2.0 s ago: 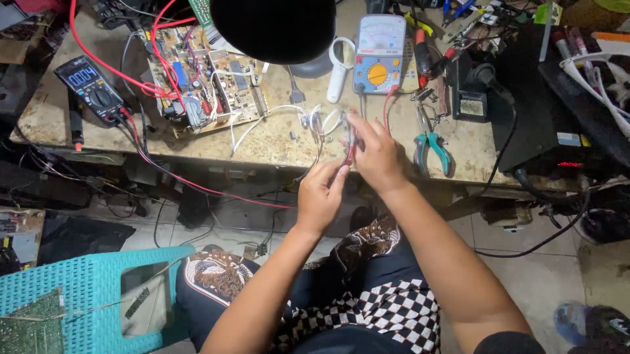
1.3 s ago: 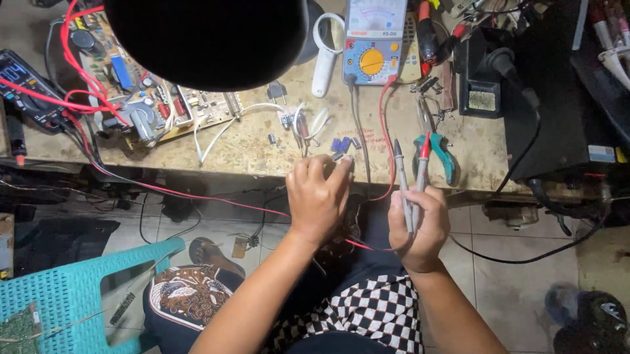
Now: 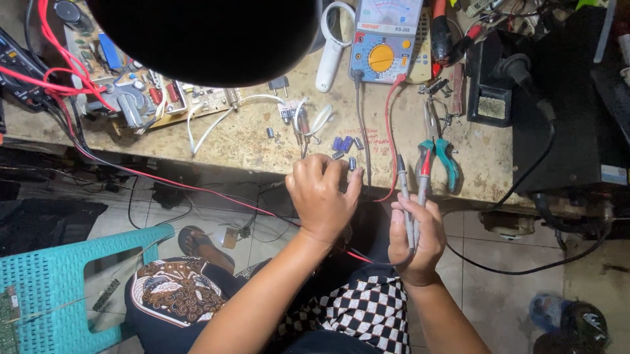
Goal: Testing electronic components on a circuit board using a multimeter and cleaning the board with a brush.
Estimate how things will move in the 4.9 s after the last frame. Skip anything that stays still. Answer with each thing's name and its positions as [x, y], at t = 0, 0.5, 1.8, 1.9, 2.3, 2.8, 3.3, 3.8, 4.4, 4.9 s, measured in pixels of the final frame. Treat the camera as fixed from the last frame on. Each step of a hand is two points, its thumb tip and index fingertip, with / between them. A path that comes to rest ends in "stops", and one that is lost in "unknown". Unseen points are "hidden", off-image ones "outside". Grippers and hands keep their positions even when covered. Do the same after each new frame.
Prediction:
grey multimeter probe with red tip: [423, 183] [420, 187] [418, 188] [415, 188] [409, 191] [408, 190] [409, 191] [416, 135] [402, 139] [402, 139]
grey multimeter probe with black tip: [405, 191] [403, 193] [401, 195] [397, 195] [390, 195] [389, 194] [391, 194] [404, 139] [390, 132] [390, 132]
small dark capacitor: [352, 164] [357, 157] [325, 167] [322, 165] [319, 165] [321, 166] [321, 165] [318, 162] [282, 161] [272, 146]
left hand: [357, 171]/[343, 171] [355, 165]/[348, 162] [319, 171]/[327, 170] [316, 173]/[325, 171] [317, 174]/[323, 170] [319, 174]/[323, 171] [321, 174]/[324, 171] [316, 170]/[323, 169] [278, 171]/[278, 166] [269, 154]/[266, 146]
right hand: [398, 212]/[399, 200] [397, 214]/[397, 202] [395, 216]/[397, 203] [392, 217]/[393, 205] [386, 221]/[388, 207] [385, 220]/[387, 207] [386, 219]/[388, 206] [398, 163]/[396, 146] [405, 150]/[405, 130] [454, 13]/[458, 27]

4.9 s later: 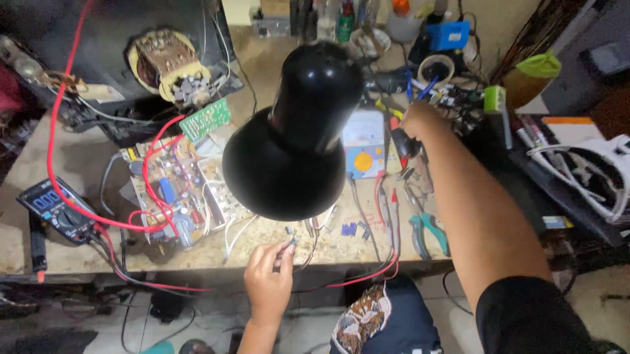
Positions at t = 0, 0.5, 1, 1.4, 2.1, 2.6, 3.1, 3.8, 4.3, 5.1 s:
paintbrush with yellow and red handle: [402, 146] [402, 146] [402, 146] [402, 146] [407, 153] [412, 152] [418, 146] [444, 234] [277, 352] outside
small dark capacitor: [292, 242] [322, 247] [333, 238] [352, 228] hidden hidden hidden [324, 232] stops
small dark capacitor: [362, 225] [362, 225] [362, 225] hidden hidden hidden hidden [296, 243] [255, 296] [225, 315]
left hand: [291, 249]/[288, 243] [321, 247]/[318, 244] [331, 241]/[329, 238] [347, 230]/[345, 227] [352, 223]/[359, 202] [362, 235]/[363, 216] [367, 220]/[364, 223] [292, 248]/[296, 239] [267, 293]/[260, 290] [220, 316]/[216, 303]
right hand: [405, 124]/[411, 132] [390, 127]/[392, 124] [396, 143]/[389, 128] [389, 133]/[390, 125] [389, 145]/[399, 143] [391, 142]/[403, 131] [392, 139]/[407, 128] [450, 217]/[458, 199] [335, 293]/[335, 282] [257, 326]/[262, 306]

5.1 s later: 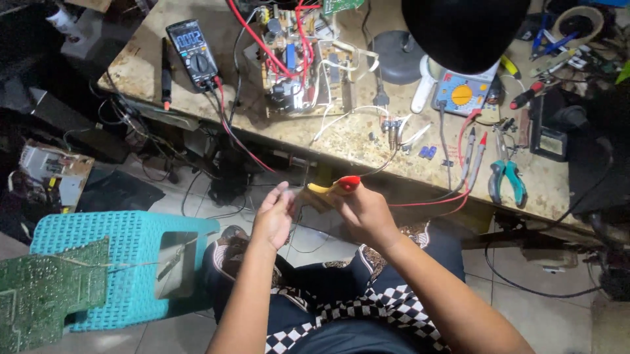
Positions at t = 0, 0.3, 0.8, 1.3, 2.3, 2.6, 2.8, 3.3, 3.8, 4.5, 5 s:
paintbrush with yellow and red handle: [325, 193] [338, 189] [379, 190] [400, 188] [544, 212] [538, 214] [540, 213] [471, 194] [476, 195] [452, 200] [486, 178]
small dark capacitor: [406, 148] [406, 148] [406, 148] [406, 148] [406, 148] [406, 148] [399, 148] [396, 168] [391, 174] [384, 171] [363, 171]
small dark capacitor: [291, 194] [295, 190] [325, 180] [333, 178] hidden hidden hidden [370, 147] stops
left hand: [287, 193]/[285, 183] [299, 187]/[298, 189] [328, 181]/[322, 175] [341, 187]/[330, 166] [399, 150]/[397, 143] [393, 145]/[395, 147] [396, 151]/[397, 147] [395, 171]/[385, 161] [392, 175]/[393, 164] [377, 165]/[384, 170] [358, 172]/[361, 167]
right hand: [331, 198]/[337, 186] [344, 197]/[350, 191] [385, 201]/[390, 195] [408, 194]/[412, 194] [554, 214]/[573, 203] [544, 219]/[561, 210] [547, 218]/[563, 209] [473, 200]/[488, 194] [482, 198]/[495, 191] [457, 206]/[473, 199] [487, 181]/[502, 176]

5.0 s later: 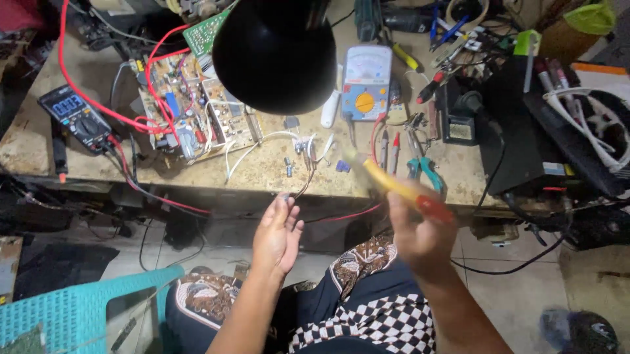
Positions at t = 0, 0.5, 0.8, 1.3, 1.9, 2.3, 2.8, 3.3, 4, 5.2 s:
grey multimeter probe with red tip: [395, 155] [395, 155] [395, 155] [393, 149] [401, 183] [405, 193] [400, 218] [374, 227] [332, 214] [311, 180]
grey multimeter probe with black tip: [384, 152] [384, 152] [384, 152] [387, 149] [388, 178] [390, 183] [384, 204] [356, 219] [238, 227] [230, 182]
paintbrush with yellow and red handle: [392, 185] [427, 27] [404, 61] [405, 66] stops
small dark capacitor: [286, 197] [265, 177] stops
left hand: [281, 199]/[287, 192] [268, 183]/[265, 175] [269, 183]/[266, 172] [229, 197]/[229, 180] [285, 160]/[289, 163] [279, 155]/[277, 162] [310, 106]/[309, 106] [312, 189]/[327, 172] [250, 213]/[253, 206] [251, 175]/[251, 175]
right hand: [387, 192]/[399, 185] [422, 47]/[421, 22] [418, 89]/[417, 59] [386, 165]/[398, 144] [388, 196]/[394, 182] [390, 205]/[396, 190] [386, 226]/[386, 214] [357, 241]/[359, 223] [331, 230]/[332, 215] [294, 181]/[296, 176]

